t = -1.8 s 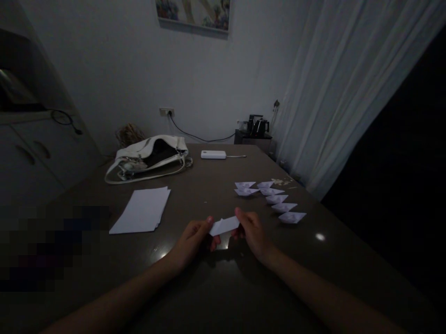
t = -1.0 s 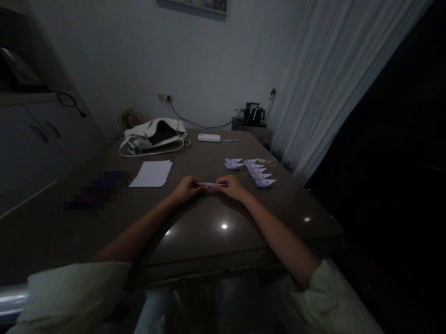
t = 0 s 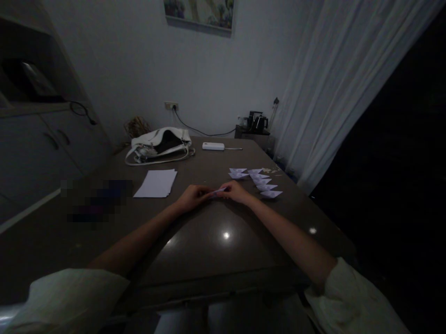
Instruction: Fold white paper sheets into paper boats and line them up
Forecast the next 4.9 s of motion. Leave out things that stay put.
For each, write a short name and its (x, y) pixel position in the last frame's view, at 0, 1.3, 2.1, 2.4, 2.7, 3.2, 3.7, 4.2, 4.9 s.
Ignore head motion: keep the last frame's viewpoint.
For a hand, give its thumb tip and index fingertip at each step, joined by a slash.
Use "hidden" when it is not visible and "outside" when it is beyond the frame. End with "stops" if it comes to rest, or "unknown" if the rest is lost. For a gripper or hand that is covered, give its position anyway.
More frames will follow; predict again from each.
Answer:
right hand: (215, 195)/(218, 196) (215, 184)/(215, 187) (216, 183)/(216, 182) stops

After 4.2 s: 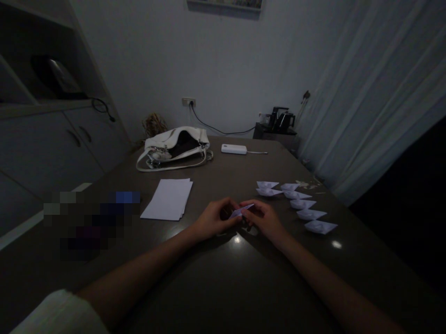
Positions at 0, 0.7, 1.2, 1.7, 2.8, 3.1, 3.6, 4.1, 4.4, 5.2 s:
right hand: (241, 211)/(240, 206) (241, 211)/(239, 205) (243, 208)/(243, 203) (241, 218)/(241, 208) stops

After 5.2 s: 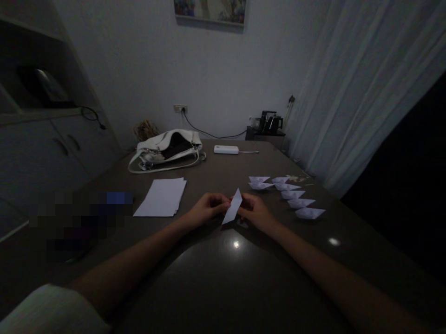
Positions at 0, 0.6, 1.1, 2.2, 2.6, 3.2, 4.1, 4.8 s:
left hand: (232, 206)/(230, 209) (232, 205)/(232, 203) (233, 212)/(236, 206) (232, 215)/(234, 214) (233, 215)/(235, 214) (233, 216)/(237, 214) (231, 204)/(230, 206) (231, 206)/(230, 207)

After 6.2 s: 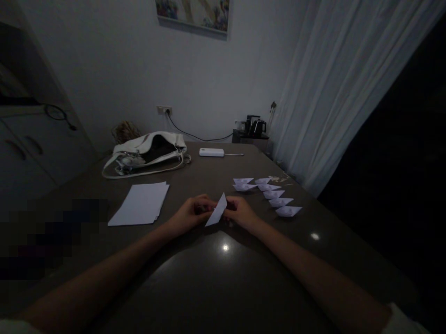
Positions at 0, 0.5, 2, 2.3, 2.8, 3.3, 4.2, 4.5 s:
white paper boat: (217, 211) (224, 201) (219, 201) (230, 202) (248, 194) stops
left hand: (216, 214)/(222, 209) (216, 207)/(215, 207) (208, 203)/(210, 201) (219, 203)/(221, 201) (238, 193)/(238, 192) (239, 196)/(239, 192) (235, 194)/(239, 192) (236, 193)/(239, 192)
right hand: (217, 212)/(217, 210) (221, 208)/(221, 196) (213, 218)/(207, 218) (204, 245)/(199, 244) (203, 242)/(198, 239) stops

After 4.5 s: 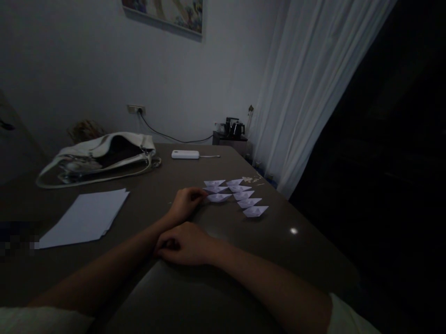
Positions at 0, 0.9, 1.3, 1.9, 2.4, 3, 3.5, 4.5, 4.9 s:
white paper sheet: (86, 217) (86, 217) (86, 217) (86, 217) (86, 217) (85, 217) (86, 217) (150, 225) (146, 235)
left hand: (204, 197)/(208, 196) (202, 194)/(206, 193) (179, 203)/(183, 201) (111, 241)/(111, 213) (86, 245)/(106, 216) (90, 238)/(102, 226) (88, 238)/(98, 228) (152, 214)/(151, 221) (152, 218)/(152, 215)
right hand: (160, 255)/(155, 253) (160, 255)/(154, 254) (160, 256)/(153, 255) (160, 256)/(155, 258) (159, 256)/(156, 259) (160, 256)/(156, 259) (160, 255)/(155, 257) (157, 238)/(163, 214) (160, 229)/(163, 223)

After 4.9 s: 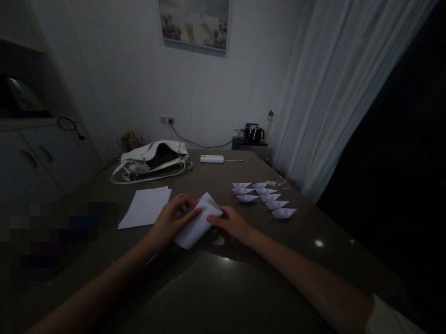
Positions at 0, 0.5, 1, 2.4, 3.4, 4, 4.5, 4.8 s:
left hand: (201, 209)/(198, 207) (201, 208)/(203, 206) (202, 212)/(203, 211) (198, 207)/(198, 206) (197, 206)/(196, 205) (196, 203)/(193, 201) stops
right hand: (207, 218)/(205, 215) (208, 217)/(207, 216) (208, 217)/(209, 218) (217, 202)/(215, 213) (209, 213)/(212, 228) (205, 219)/(210, 234) (204, 223)/(209, 236) (203, 225)/(210, 237)

